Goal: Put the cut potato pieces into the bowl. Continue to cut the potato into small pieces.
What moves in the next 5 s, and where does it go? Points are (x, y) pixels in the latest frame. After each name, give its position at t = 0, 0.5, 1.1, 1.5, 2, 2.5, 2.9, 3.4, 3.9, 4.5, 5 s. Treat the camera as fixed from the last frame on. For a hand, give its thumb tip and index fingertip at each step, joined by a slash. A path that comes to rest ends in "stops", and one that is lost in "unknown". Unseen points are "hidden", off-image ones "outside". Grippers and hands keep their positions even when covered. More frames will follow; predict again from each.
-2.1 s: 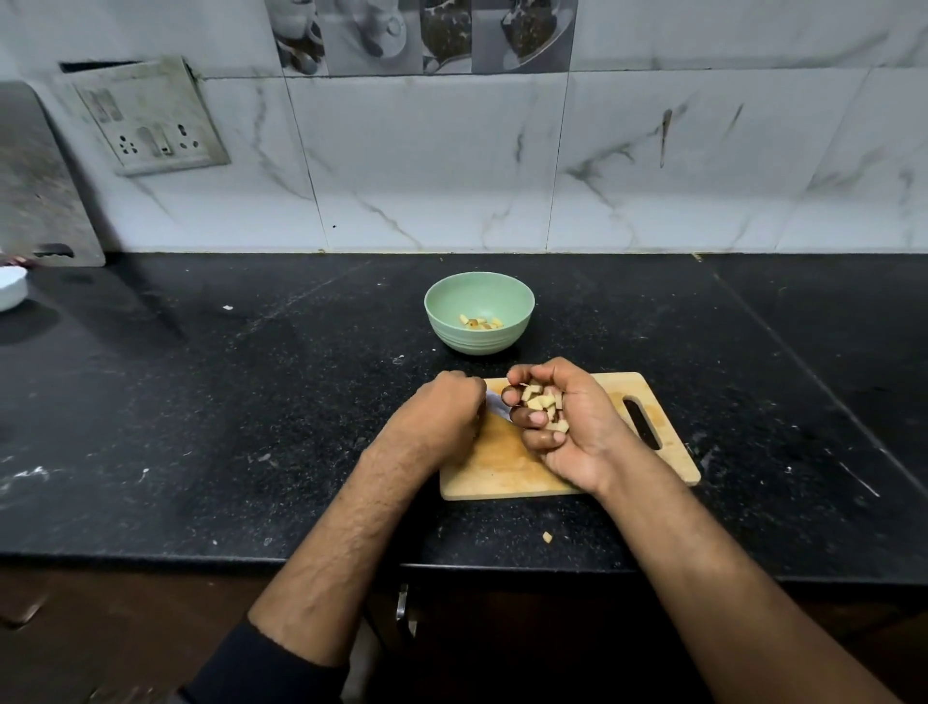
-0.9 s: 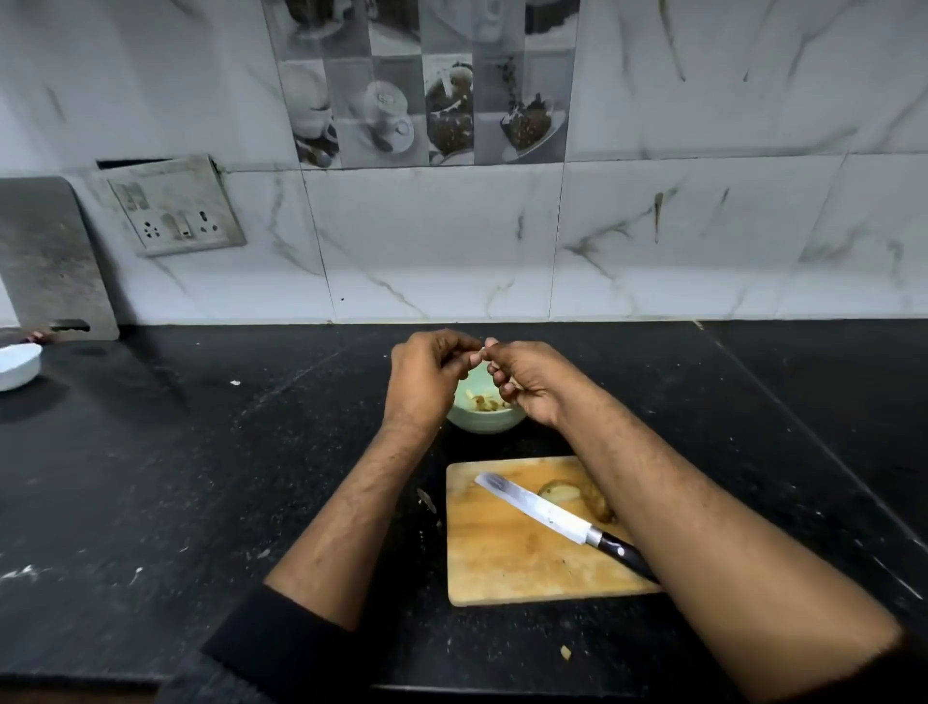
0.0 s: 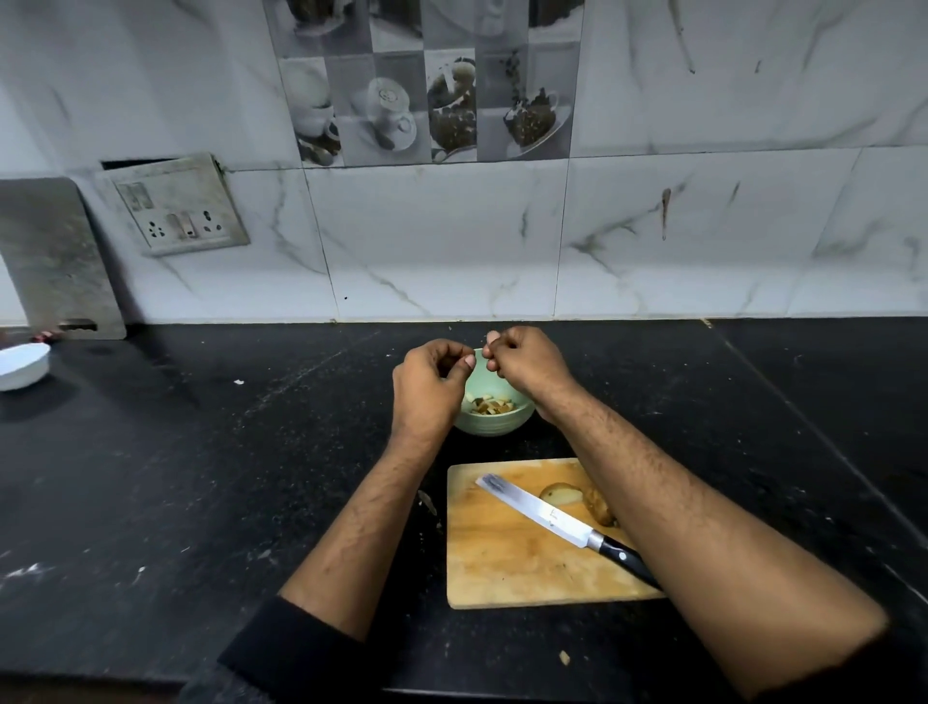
black-handled kitchen knife: (574, 531) (574, 531) (574, 531) (574, 531) (554, 527) (568, 536) (552, 523) (547, 547) (533, 538) (519, 527) (549, 568)
cut potato half: (561, 495) (548, 484) (532, 471) (493, 558) (500, 542) (494, 519) (497, 518) (503, 517) (502, 516) stops
left hand: (471, 356)/(471, 353) (507, 436)/(502, 422) (490, 510)/(487, 491) (480, 585)/(484, 523) (525, 565)/(498, 514) (521, 526)/(493, 502) (508, 527)/(492, 498) (506, 520)/(494, 497) (501, 514)/(492, 499) (498, 512)/(493, 503) (501, 517)/(496, 509)
right hand: (492, 337)/(483, 354) (533, 441)/(532, 441) (537, 470)/(520, 455) (513, 558)/(470, 562) (564, 526)/(534, 501) (587, 550)/(559, 515) (559, 549)/(536, 497) (546, 563)/(548, 554) (547, 561)/(548, 546) (533, 554)/(529, 538) (559, 599)/(553, 580)

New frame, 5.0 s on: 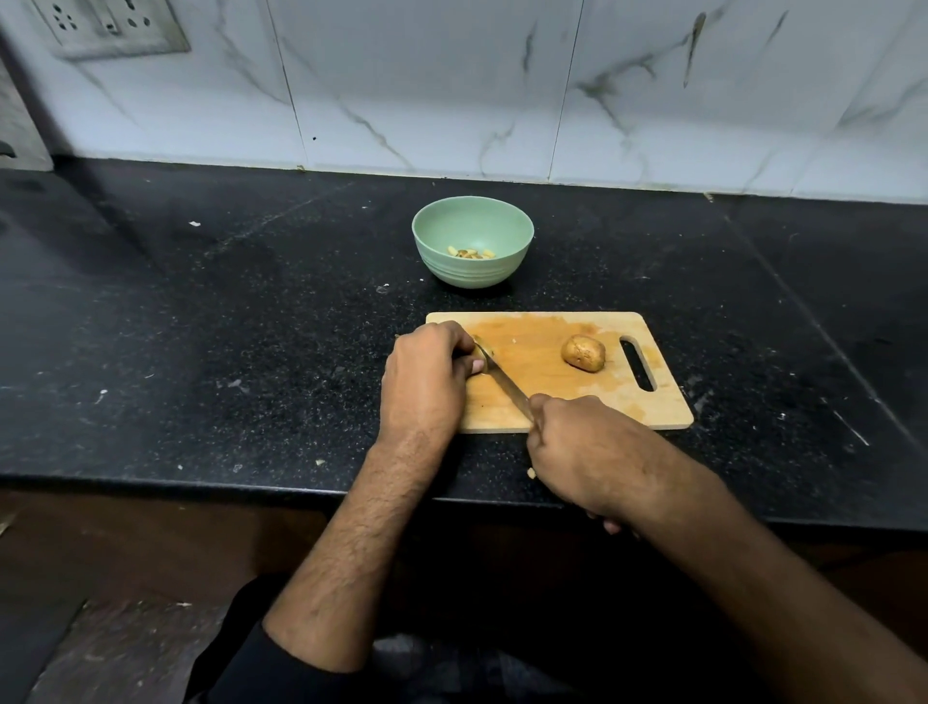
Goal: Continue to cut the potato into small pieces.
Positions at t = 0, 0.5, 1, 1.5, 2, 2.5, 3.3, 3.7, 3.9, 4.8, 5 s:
black-handled kitchen knife: (523, 405) (520, 371) (500, 379) (512, 396) (540, 384) (560, 378) (543, 366) (541, 370) (542, 371) (548, 396) (559, 412)
cut potato half: (476, 356) (483, 358) (477, 358) (477, 352) (488, 349) (509, 346) (495, 351) stops
left hand: (480, 358)/(475, 350) (477, 360)/(473, 355) (471, 359)/(472, 365) (468, 358)/(477, 363) (497, 353)/(479, 339) (529, 355)/(513, 323) (512, 361)/(502, 325) stops
right hand: (532, 424)/(527, 413) (523, 382)/(523, 389) (513, 399)/(509, 381) (526, 417)/(517, 399) (543, 391)/(549, 406) (557, 390)/(569, 409) (546, 381)/(553, 379) (543, 380)/(549, 392) (546, 380)/(548, 389) (552, 405)/(554, 413) (561, 424)/(564, 430)

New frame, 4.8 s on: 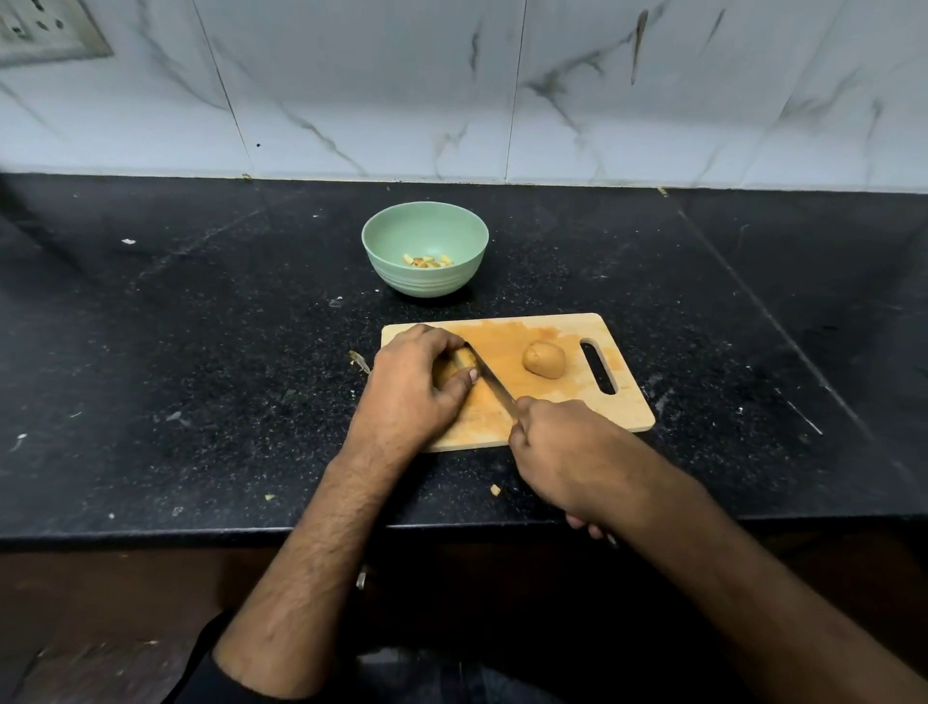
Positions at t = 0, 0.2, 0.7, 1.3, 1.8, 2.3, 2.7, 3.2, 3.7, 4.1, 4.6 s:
black-handled kitchen knife: (510, 406) (522, 423) (502, 377) (492, 375) (483, 367) (492, 390) (516, 423) (548, 401) (540, 410) (511, 414) (487, 407)
left hand: (473, 368)/(462, 339) (474, 369)/(461, 338) (469, 371)/(457, 343) (470, 372)/(461, 345) (468, 373)/(459, 346) (469, 365)/(455, 332) (467, 363)/(455, 329) (492, 374)/(454, 337) (469, 367)/(467, 333) (470, 379)/(432, 343) (455, 373)/(441, 353)
right hand: (513, 418)/(516, 424) (522, 438)/(527, 442) (507, 383)/(514, 402) (496, 384)/(500, 391) (492, 377)/(485, 375) (496, 403)/(494, 391) (524, 445)/(524, 442) (550, 407)/(547, 419) (544, 418)/(544, 430) (513, 423)/(518, 433) (487, 435)/(497, 425)

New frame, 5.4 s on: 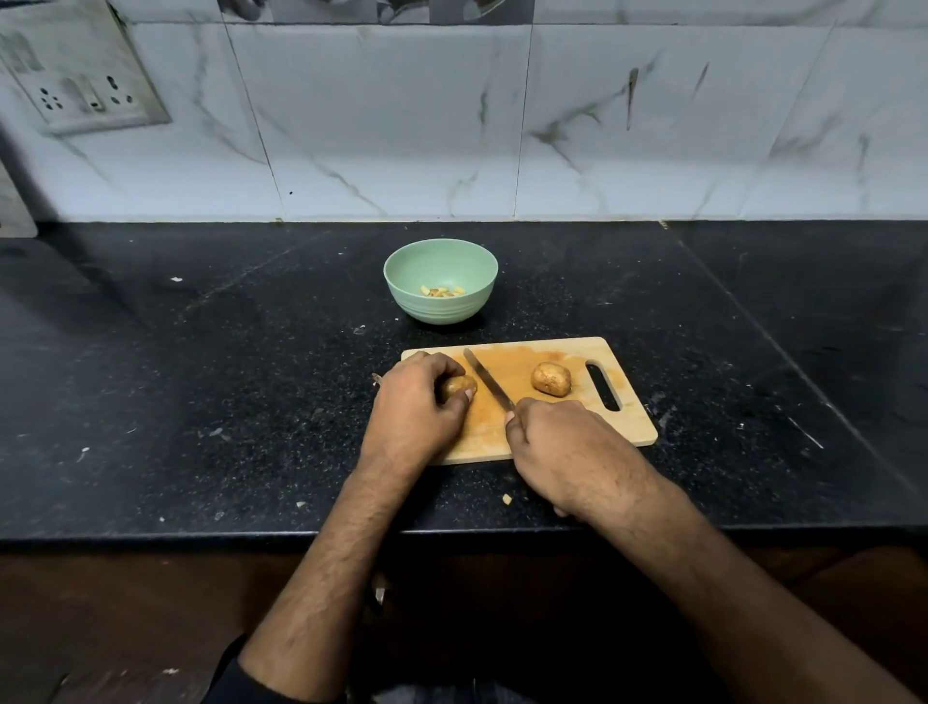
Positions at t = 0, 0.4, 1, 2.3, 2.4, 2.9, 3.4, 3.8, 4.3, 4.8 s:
black-handled kitchen knife: (508, 405) (506, 408) (502, 407) (527, 447) (529, 443) (493, 413) (491, 408) (482, 410) (519, 442) (485, 414)
left hand: (471, 387)/(461, 368) (466, 383)/(461, 363) (467, 395)/(465, 362) (462, 391)/(463, 375) (465, 394)/(459, 370) (453, 393)/(454, 384) (453, 394)/(456, 388) (451, 396)/(458, 390) (457, 396)/(449, 376) (448, 394)/(444, 375)
right hand: (504, 407)/(514, 425) (507, 412)/(514, 428) (503, 409)/(516, 430) (535, 460)/(537, 469) (535, 446)/(539, 463) (496, 420)/(506, 438) (495, 414)/(498, 428) (491, 418)/(494, 426) (523, 445)/(533, 464) (487, 423)/(500, 443)

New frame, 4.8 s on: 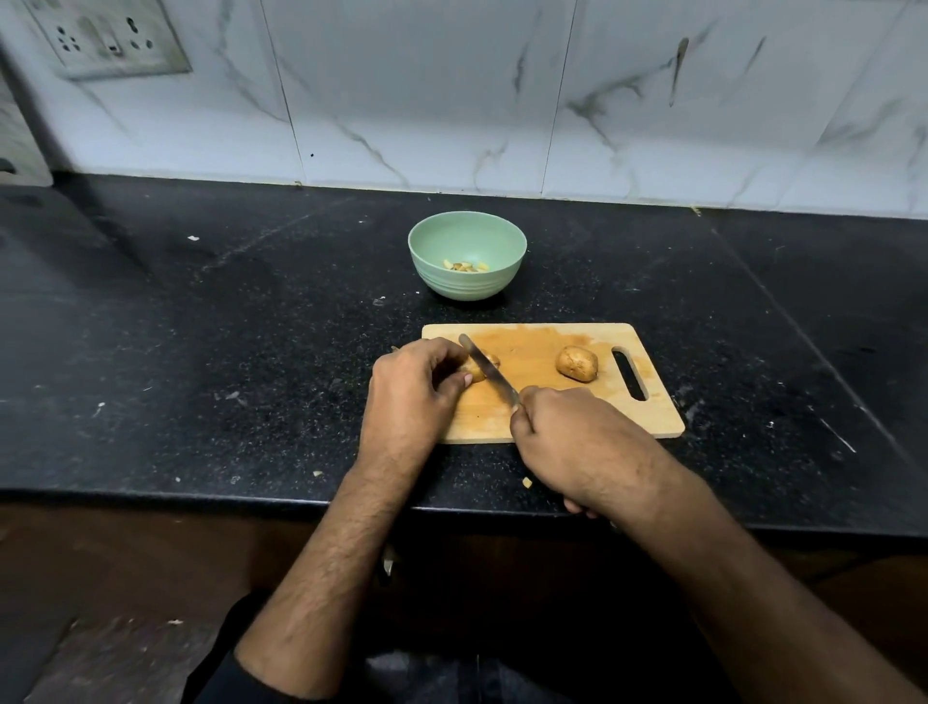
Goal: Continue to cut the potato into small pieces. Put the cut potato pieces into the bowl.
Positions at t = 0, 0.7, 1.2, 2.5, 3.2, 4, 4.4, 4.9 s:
black-handled kitchen knife: (510, 395) (495, 387) (521, 428) (548, 379) (560, 399) stops
cut potato half: (480, 369) (482, 365) (483, 366) (477, 371) (464, 364) (505, 323) (510, 331) (509, 316)
left hand: (471, 372)/(467, 353) (467, 373)/(468, 351) (470, 371)/(466, 356) (461, 372)/(467, 363) (438, 349)/(440, 340) (454, 340)/(454, 332) (456, 322)/(459, 312) (463, 292)/(473, 291)
right hand: (513, 404)/(523, 426) (509, 401)/(509, 411) (534, 449)/(537, 455) (556, 389)/(558, 379) (473, 371)/(466, 356) (510, 307)/(490, 304) (511, 303)/(490, 308) (503, 283)/(488, 291)

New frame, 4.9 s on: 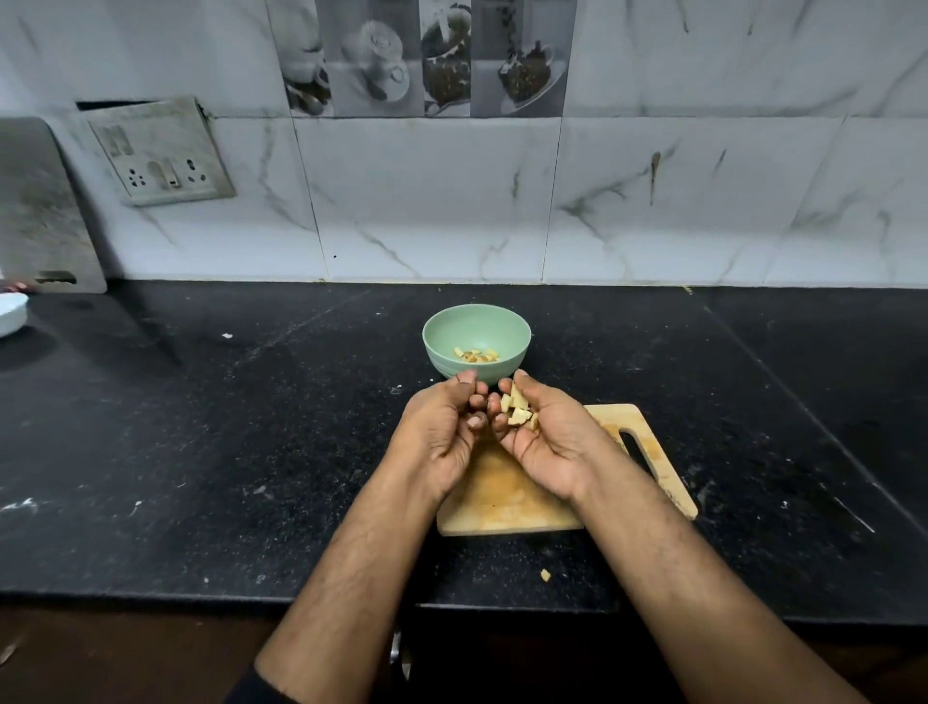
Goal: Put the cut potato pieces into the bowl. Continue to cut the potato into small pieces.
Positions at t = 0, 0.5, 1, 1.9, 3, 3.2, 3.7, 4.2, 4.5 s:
cut potato half: (518, 408) (504, 303) (489, 334) (509, 300) (483, 355) stops
small round brown potato: (586, 446) (586, 446) (586, 446) (586, 446) (586, 446) (586, 446) (586, 446) (571, 423) (498, 450)
left hand: (475, 386)/(484, 385) (477, 276)/(481, 288) (459, 280)/(465, 280) (448, 296)/(455, 290) (464, 295)/(468, 287) (492, 303)/(495, 293) (543, 384)/(542, 368) (490, 402)/(491, 387) (481, 432)/(476, 404)
right hand: (511, 376)/(497, 384) (492, 278)/(492, 296) (487, 307)/(471, 301) (495, 285)/(489, 282) (524, 245)/(478, 275) (552, 255)/(499, 284) (582, 395)/(575, 393) (548, 427)/(541, 399) (490, 462)/(479, 402)

